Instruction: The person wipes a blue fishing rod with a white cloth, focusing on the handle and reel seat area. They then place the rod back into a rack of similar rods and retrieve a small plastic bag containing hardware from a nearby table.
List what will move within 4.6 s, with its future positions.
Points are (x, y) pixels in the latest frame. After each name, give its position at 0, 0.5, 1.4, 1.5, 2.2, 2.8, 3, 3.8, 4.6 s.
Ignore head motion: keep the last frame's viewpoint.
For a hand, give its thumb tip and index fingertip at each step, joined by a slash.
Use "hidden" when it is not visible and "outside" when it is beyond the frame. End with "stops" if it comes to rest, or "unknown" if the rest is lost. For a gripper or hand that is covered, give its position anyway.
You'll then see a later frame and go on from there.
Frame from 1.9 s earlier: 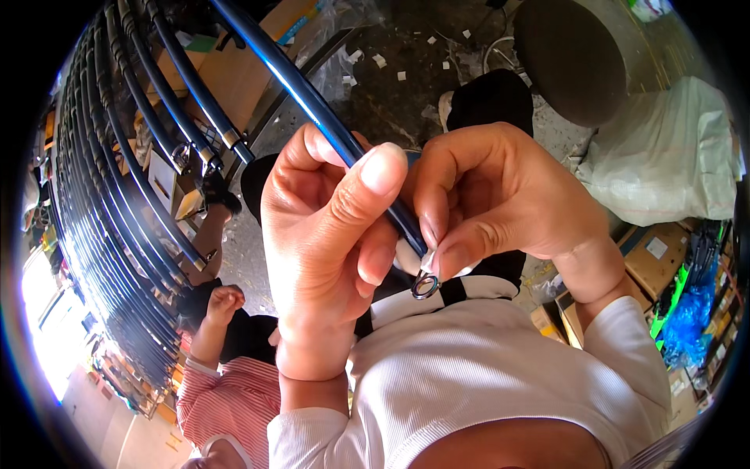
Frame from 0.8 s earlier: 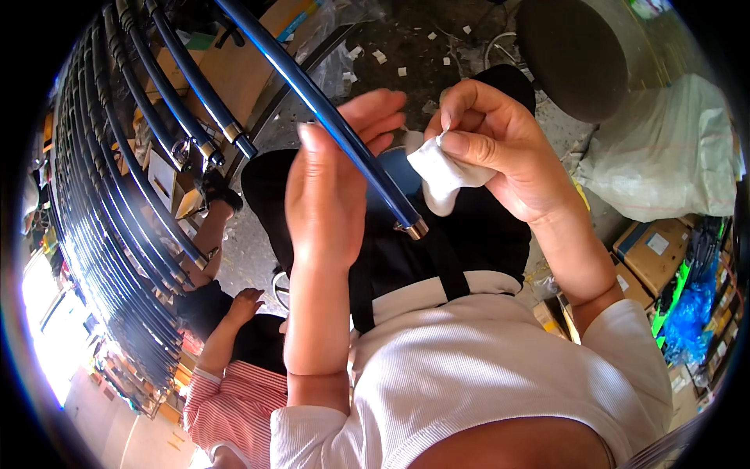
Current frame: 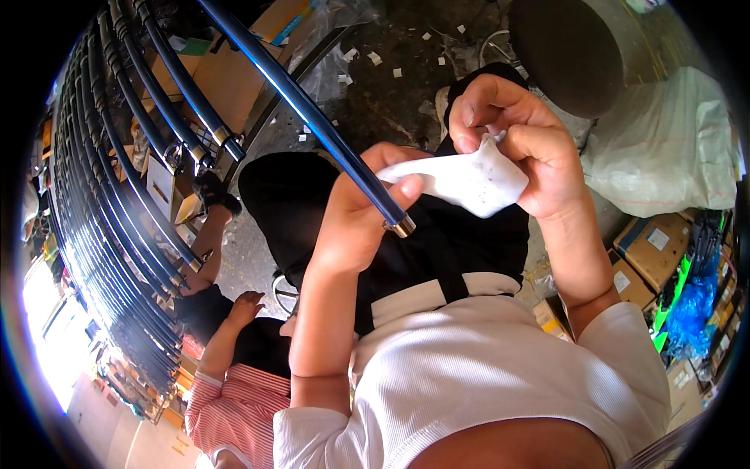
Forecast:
blue fishing rod with metal ring guide: (305, 106) (305, 106) (305, 106) (305, 106) (312, 111) (305, 114) (300, 117) (302, 126) (300, 134)
small white cloth: (469, 179) (444, 181) (444, 210) (444, 211) (428, 171) (401, 222) (395, 224) (410, 237) (427, 142)
left hand: (422, 183)/(421, 163) (416, 191)/(400, 169) (350, 179)/(356, 161) (347, 178)/(353, 159) (323, 145)/(352, 126) (319, 142)/(354, 136) (302, 149)/(341, 145) (303, 152)/(337, 169) (267, 158)/(328, 150)
right hand: (510, 152)/(465, 121) (435, 213)/(455, 155) (448, 192)/(427, 185) (442, 209)/(425, 191) (430, 231)/(443, 209) (411, 261)/(416, 244) (402, 259)/(411, 238) (397, 266)/(406, 233) (426, 172)/(438, 152)

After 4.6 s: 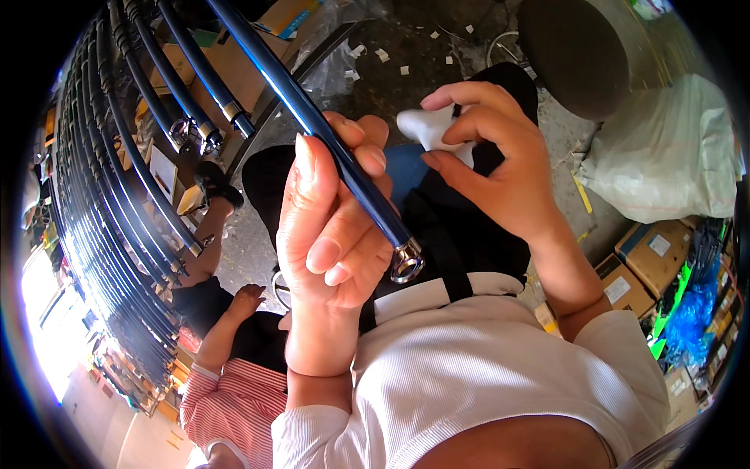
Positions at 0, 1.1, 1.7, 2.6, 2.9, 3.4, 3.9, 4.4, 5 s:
blue fishing rod with metal ring guide: (309, 117) (320, 123) (326, 117) (317, 125) (326, 127) (326, 130) (334, 125) stops
small white cloth: (436, 131) (438, 217) (437, 216) (418, 189) (412, 198) (431, 196) (410, 175) (423, 247) (412, 234)
left hand: (276, 137)/(339, 130) (307, 159)/(370, 142) (335, 155)/(366, 148) (304, 146)/(352, 149) (323, 145)/(364, 150) (293, 151)/(360, 142) (344, 148)/(378, 142) (330, 137)/(378, 120) (318, 142)/(374, 111)
right hand: (435, 162)/(448, 142) (435, 259)/(437, 220) (428, 280)/(457, 252) (410, 275)/(429, 247) (416, 268)/(429, 236) (451, 219)/(447, 189) (449, 267)/(440, 224) (452, 253)/(439, 193) (414, 214)/(410, 178)

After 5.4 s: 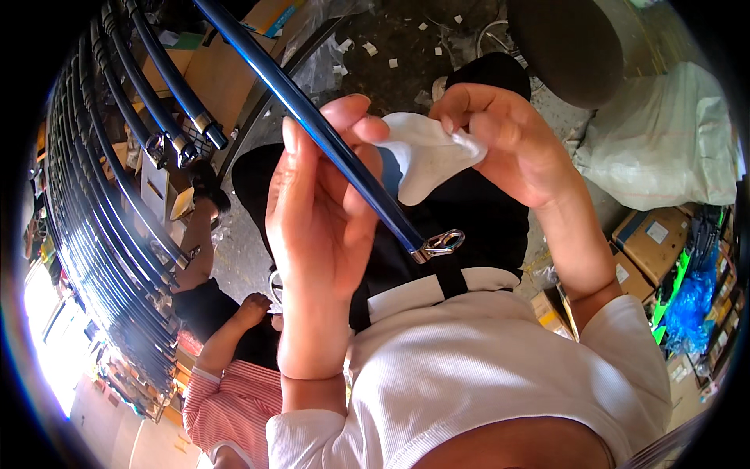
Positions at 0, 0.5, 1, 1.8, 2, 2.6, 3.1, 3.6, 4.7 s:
small white cloth: (427, 152) (455, 161) (431, 176) (432, 143) (438, 146) (433, 191) (415, 182) (401, 187) (434, 211)
left hand: (281, 131)/(347, 89) (410, 151)/(408, 148) (425, 184)/(414, 166) (376, 156)/(371, 141) (296, 179)/(345, 120) (344, 147)/(347, 138) (324, 136)/(348, 153) (307, 138)/(335, 165) (312, 145)/(354, 134)
right hand: (464, 142)/(450, 119) (491, 151)/(457, 110) (445, 178)/(437, 149) (456, 164)/(438, 133) (472, 167)/(459, 133) (426, 260)/(452, 244) (423, 263)/(437, 246) (417, 269)/(414, 241) (429, 265)/(431, 242)

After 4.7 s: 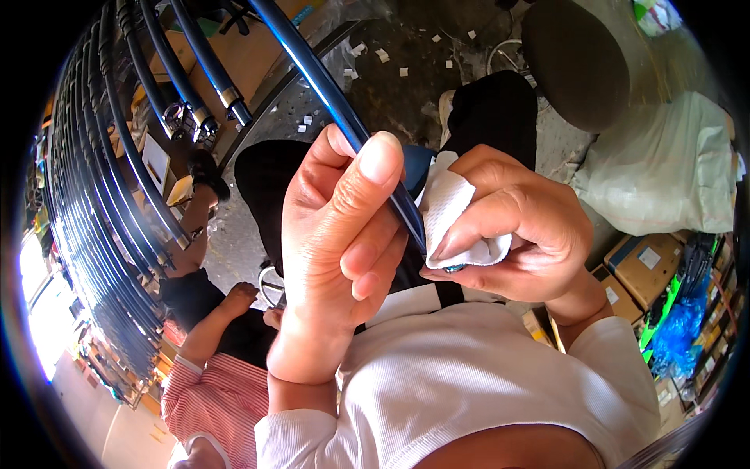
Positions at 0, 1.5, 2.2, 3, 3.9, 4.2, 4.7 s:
blue fishing rod with metal ring guide: (340, 110) (349, 110) outside outside stops
blue fishing rod with metal ring guide: hidden hidden hidden outside outside outside (322, 9)
small white cloth: (448, 213) (439, 175) (448, 148) (464, 69) (414, 106) (408, 119) (419, 100)
left hand: (335, 136)/(377, 131) (306, 138)/(388, 99) (262, 50)/(283, 10) (362, 5)/outside (353, 27)/(376, 66) (331, 26)/(372, 56) (281, 43)/(363, 21)
right hand: (436, 267)/(444, 241) (442, 188)/(444, 168) (467, 133)/(462, 127) (484, 92)/(482, 74) (443, 179)/(444, 134) (440, 188)/(454, 134) (426, 176)/(436, 127)

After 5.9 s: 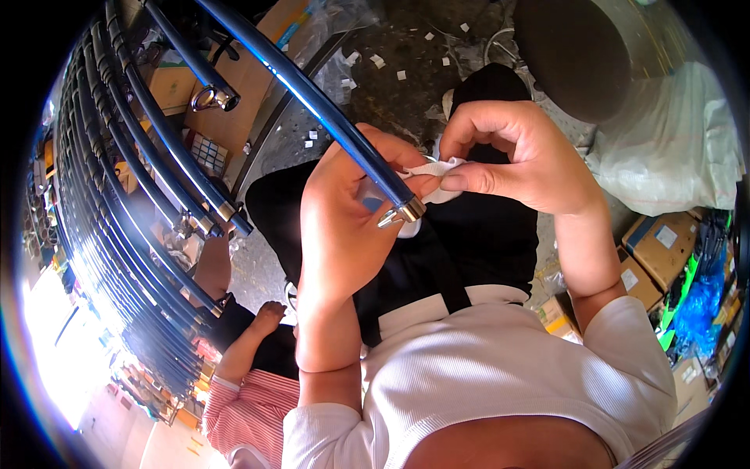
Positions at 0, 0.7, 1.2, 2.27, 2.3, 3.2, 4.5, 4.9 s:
blue fishing rod with metal ring guide: (312, 96) (308, 96) (283, 103) (316, 105) (315, 105) (308, 121) (317, 111) (318, 115)
small white cloth: (434, 181) (403, 164) (402, 163) (425, 239) (425, 236) (419, 146) (448, 174) (443, 184)
left hand: (428, 180)/(414, 164) (308, 115)/(350, 118) (301, 125)/(335, 145) (356, 140)/(365, 142) (348, 145)/(369, 139) (301, 134)/(352, 136) (326, 121)/(354, 138) (304, 127)/(358, 115)
right hand: (450, 191)/(447, 165) (423, 236)/(424, 209) (412, 262)/(417, 227) (431, 262)/(435, 233) (428, 262)/(433, 230) (457, 184)/(460, 156) (420, 277)/(454, 284) (437, 262)/(463, 238)

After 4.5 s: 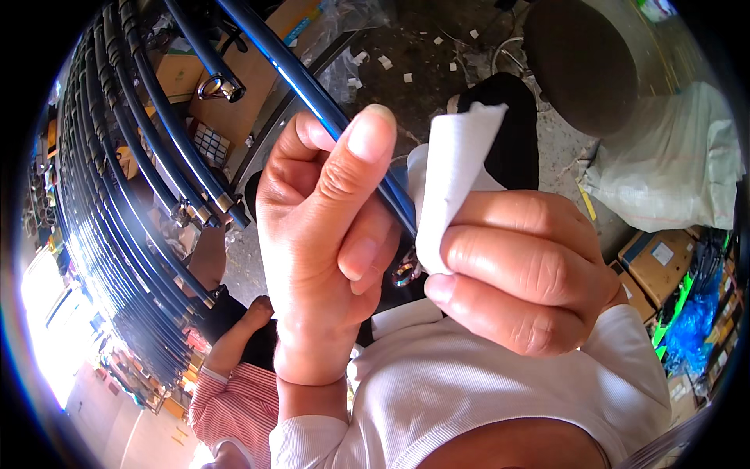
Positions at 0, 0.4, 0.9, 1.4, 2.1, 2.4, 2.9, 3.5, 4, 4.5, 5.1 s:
blue fishing rod with metal ring guide: (323, 108) (325, 111) (329, 110) (322, 114) (319, 116) (321, 114) (328, 113) (319, 110) (299, 113) (309, 114) (325, 133)
small white cloth: (450, 178) (444, 188) (444, 189) (436, 206) (460, 181) (457, 177) (449, 176) (426, 171) (423, 229) (461, 180) (449, 210)
left hand: (332, 117)/(359, 137) (311, 122)/(365, 114) (340, 115)/(358, 150) (305, 138)/(354, 122) (312, 126)/(380, 95) (421, 161)/(412, 153) (295, 141)/(352, 110) (359, 134)/(356, 145) (310, 152)/(358, 146) (283, 152)/(357, 124) (302, 162)/(372, 140)
right hand: (416, 279)/(449, 287) (433, 265)/(461, 242) (430, 270)/(477, 271) (431, 293)/(469, 215) (495, 181)/(485, 146) (499, 169)/(464, 126) (468, 221)/(455, 174) (445, 268)/(443, 244) (426, 291)/(430, 248) (466, 188)/(454, 161) (453, 221)/(447, 199)

